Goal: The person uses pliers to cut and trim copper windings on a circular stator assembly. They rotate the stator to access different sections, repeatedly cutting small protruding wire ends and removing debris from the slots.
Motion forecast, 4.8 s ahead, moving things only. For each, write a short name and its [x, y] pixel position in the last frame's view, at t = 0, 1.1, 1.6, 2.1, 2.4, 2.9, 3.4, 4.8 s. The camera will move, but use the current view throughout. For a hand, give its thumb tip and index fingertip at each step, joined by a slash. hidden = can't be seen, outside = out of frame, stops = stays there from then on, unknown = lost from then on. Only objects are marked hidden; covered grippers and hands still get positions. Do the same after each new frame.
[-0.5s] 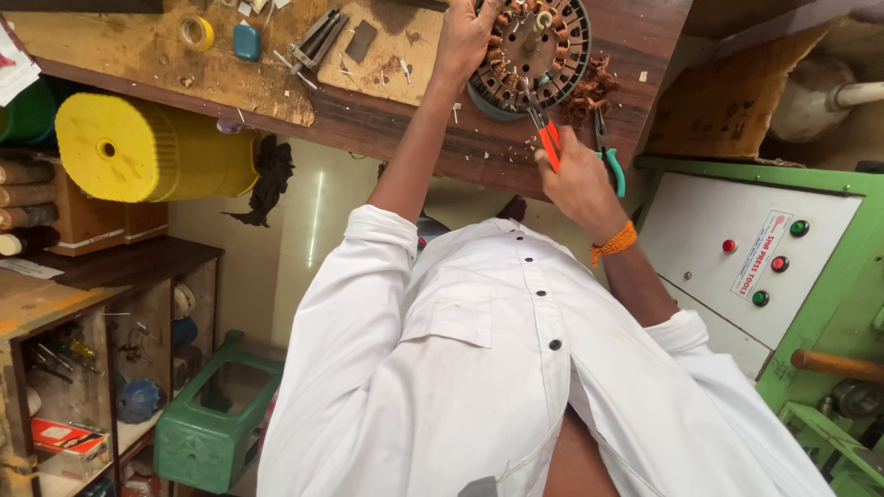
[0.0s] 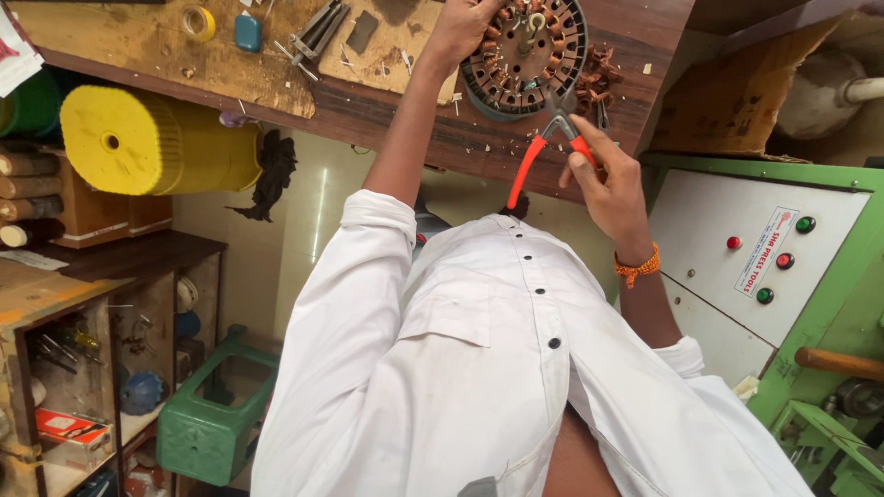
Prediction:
red-handled cutting pliers: [555, 134] [535, 132] [536, 133] [552, 126] [535, 132] [532, 130] [548, 126] [550, 130]
right hand: [571, 154]/[573, 115] [565, 161]/[561, 128] [563, 166]/[565, 132] [585, 142]/[583, 115] [567, 152]/[564, 136] [555, 165]/[566, 120] [560, 142]/[521, 164] [543, 155]/[548, 157]

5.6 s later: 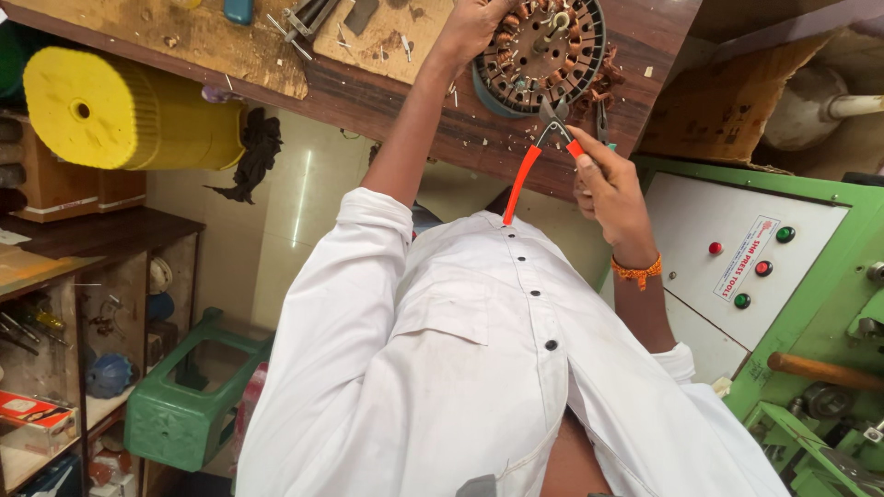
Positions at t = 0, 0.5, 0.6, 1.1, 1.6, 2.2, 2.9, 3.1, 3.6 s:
red-handled cutting pliers: [552, 141] [545, 131] [543, 129] [530, 131] [525, 129] [536, 118] [544, 111] stops
circular stator with copper windings: [541, 48] [539, 48] [538, 48] [528, 51] [528, 49] [533, 36] [533, 36] [539, 27] [534, 19]
left hand: outside outside outside outside outside [518, 195]/[506, 204] [488, 51]/[483, 34] outside outside
right hand: [579, 158]/[568, 131] [566, 152]/[559, 126] [562, 149]/[563, 123] [550, 148]/[552, 114] [555, 145]/[542, 124] [562, 146]/[572, 108] [563, 130]/[518, 152] [561, 136]/[526, 158] [532, 139]/[535, 119]

